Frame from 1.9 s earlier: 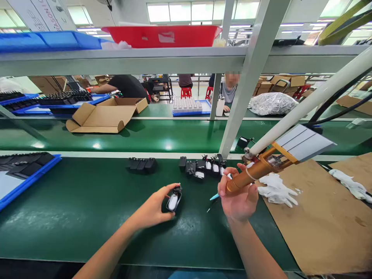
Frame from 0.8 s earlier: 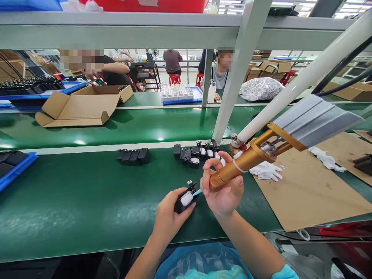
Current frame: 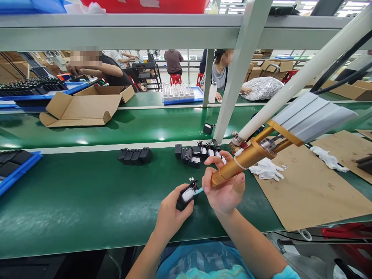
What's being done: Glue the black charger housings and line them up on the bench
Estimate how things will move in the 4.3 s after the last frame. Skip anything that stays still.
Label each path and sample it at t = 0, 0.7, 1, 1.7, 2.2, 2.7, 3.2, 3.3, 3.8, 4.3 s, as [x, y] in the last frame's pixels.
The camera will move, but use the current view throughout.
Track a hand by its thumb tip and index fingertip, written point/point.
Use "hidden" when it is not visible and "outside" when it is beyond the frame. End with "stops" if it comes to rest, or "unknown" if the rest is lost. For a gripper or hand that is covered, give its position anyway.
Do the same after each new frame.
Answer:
black charger housing: [187, 196] [194, 196] [187, 195] [190, 186] [191, 189] [189, 190] [191, 189] [187, 189] [177, 193] [140, 182]
left hand: [190, 200]/[189, 187] [200, 200]/[198, 186] [189, 200]/[190, 189] [188, 187]/[193, 184] [189, 192]/[193, 179] [190, 190]/[192, 184] [192, 190]/[191, 182] [184, 181]/[187, 178] [169, 179]/[181, 175] [142, 177]/[139, 172]
right hand: [242, 170]/[222, 155] [240, 171]/[218, 159] [246, 166]/[225, 151] [254, 163]/[236, 155] [253, 162]/[236, 155] [253, 162]/[236, 155] [253, 162]/[236, 151] [253, 162]/[236, 155] [253, 161]/[237, 149] [253, 162]/[237, 147]

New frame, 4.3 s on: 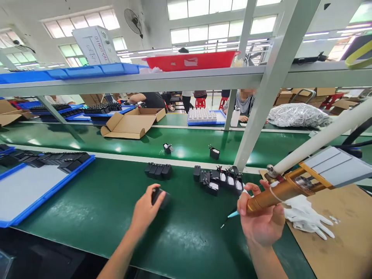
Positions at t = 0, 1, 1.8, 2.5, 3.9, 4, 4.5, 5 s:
gold glue dispenser with blue nozzle: [285, 190] [284, 193] [277, 190] [278, 189] [288, 190] [285, 192] [284, 197] [284, 197]
black charger housing: [160, 198] hidden hidden [145, 184] stops
black charger housing: [167, 149] [164, 144] [188, 148] [190, 182] [195, 230] [196, 228] [202, 231] [205, 232]
black charger housing: [214, 153] [214, 153] [193, 148] [190, 174] [210, 203] stops
left hand: [162, 192]/[160, 186] [165, 146]/[164, 144] [191, 152]/[184, 139] [191, 183]/[185, 160] [196, 240]/[195, 227] [196, 238]/[195, 222] [205, 238]/[202, 222] [207, 237]/[203, 222]
right hand: [281, 202]/[261, 181] [284, 201]/[259, 182] [278, 201]/[255, 187] [278, 202]/[260, 187] [274, 206]/[254, 185] [272, 209]/[249, 186] [270, 217]/[245, 192] [271, 216]/[245, 190]

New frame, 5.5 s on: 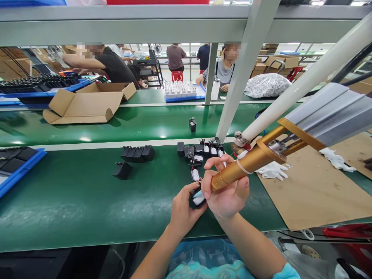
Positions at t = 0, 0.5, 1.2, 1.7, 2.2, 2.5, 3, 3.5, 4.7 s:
gold glue dispenser with blue nozzle: [260, 155] [263, 151] [269, 150] [268, 149] [268, 149] [268, 149] [266, 149] [262, 152] [261, 156]
black charger housing: [198, 198] [188, 196] [188, 195] [192, 194] [191, 197] [189, 195] [176, 198] [136, 165] hidden
black charger housing: [192, 125] [192, 125] [192, 125] [192, 125] [192, 125] [192, 125] [192, 125] [192, 125] [124, 114]
left hand: [204, 200]/[200, 187] [193, 200]/[190, 191] [188, 191]/[194, 186] [188, 199]/[194, 181] [193, 200]/[194, 187] [191, 198]/[189, 182] [171, 187]/[181, 178] [145, 167]/[141, 159] [140, 130]/[139, 121]
right hand: [246, 174]/[222, 162] [255, 170]/[230, 151] [261, 167]/[242, 150] [260, 167]/[241, 150] [260, 166]/[239, 150] [259, 170]/[240, 150] [259, 165]/[243, 151] [258, 164]/[242, 150] [259, 164]/[240, 150]

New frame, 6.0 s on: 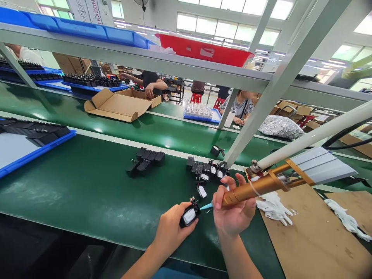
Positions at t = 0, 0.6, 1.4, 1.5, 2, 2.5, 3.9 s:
black charger housing: [189, 215] [192, 215] [200, 214] [200, 213] [183, 207] [187, 211] [172, 202]
left hand: [194, 219]/[194, 207] [197, 220]/[197, 206] [203, 219]/[208, 198] [201, 218]/[206, 199] [188, 209]/[191, 194] [189, 212]/[196, 199] [166, 189]/[177, 183]
right hand: [254, 196]/[237, 176] [258, 200]/[239, 179] [254, 200]/[234, 183] [257, 200]/[236, 178] [263, 198]/[246, 177] [264, 199]/[248, 178] [264, 198]/[249, 178]

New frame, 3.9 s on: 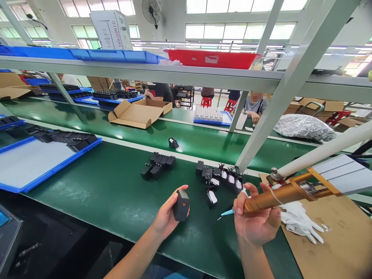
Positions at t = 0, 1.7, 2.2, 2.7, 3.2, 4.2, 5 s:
black charger housing: [182, 205] [164, 173] stops
black charger housing: [173, 143] [168, 141] [189, 217] [193, 231] [197, 236] [200, 221] [203, 221]
left hand: [176, 192]/[186, 187] [174, 147]/[170, 142] [191, 223]/[193, 202] [193, 241]/[206, 224] [191, 244]/[213, 231] [203, 227]/[200, 214] [203, 228]/[205, 215]

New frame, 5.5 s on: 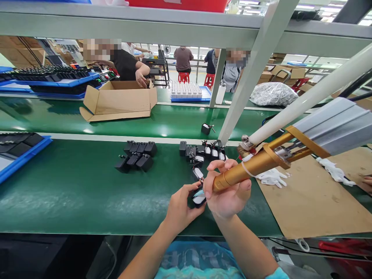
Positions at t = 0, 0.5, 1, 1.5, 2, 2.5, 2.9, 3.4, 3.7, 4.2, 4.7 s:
gold glue dispenser with blue nozzle: [263, 160] [265, 156] [267, 156] [267, 157] [267, 158] [267, 154] [264, 156] [261, 158] [262, 158] [258, 161] [264, 157]
black charger housing: [198, 198] [184, 197] [184, 196] [186, 193] [185, 195] [175, 194] [174, 194] [127, 171] [128, 174] stops
black charger housing: [206, 129] [206, 129] [206, 129] [206, 129] [206, 129] [206, 129] [206, 129] [206, 129] [206, 129] [147, 115] [169, 181]
left hand: [202, 201]/[199, 189] [186, 202]/[185, 193] [188, 192]/[194, 188] [186, 197]/[191, 181] [188, 197]/[189, 186] [171, 182]/[181, 179] [168, 183]/[172, 177] [133, 171]/[128, 160] [133, 145]/[124, 132] [149, 123]/[147, 121] [171, 186]/[168, 181]
right hand: [249, 178]/[226, 168] [257, 175]/[232, 155] [259, 172]/[238, 153] [259, 172]/[239, 154] [260, 173]/[239, 155] [258, 172]/[239, 153] [259, 171]/[239, 152] [258, 170]/[240, 152] [260, 170]/[239, 153] [260, 175]/[237, 155] [259, 172]/[239, 153]

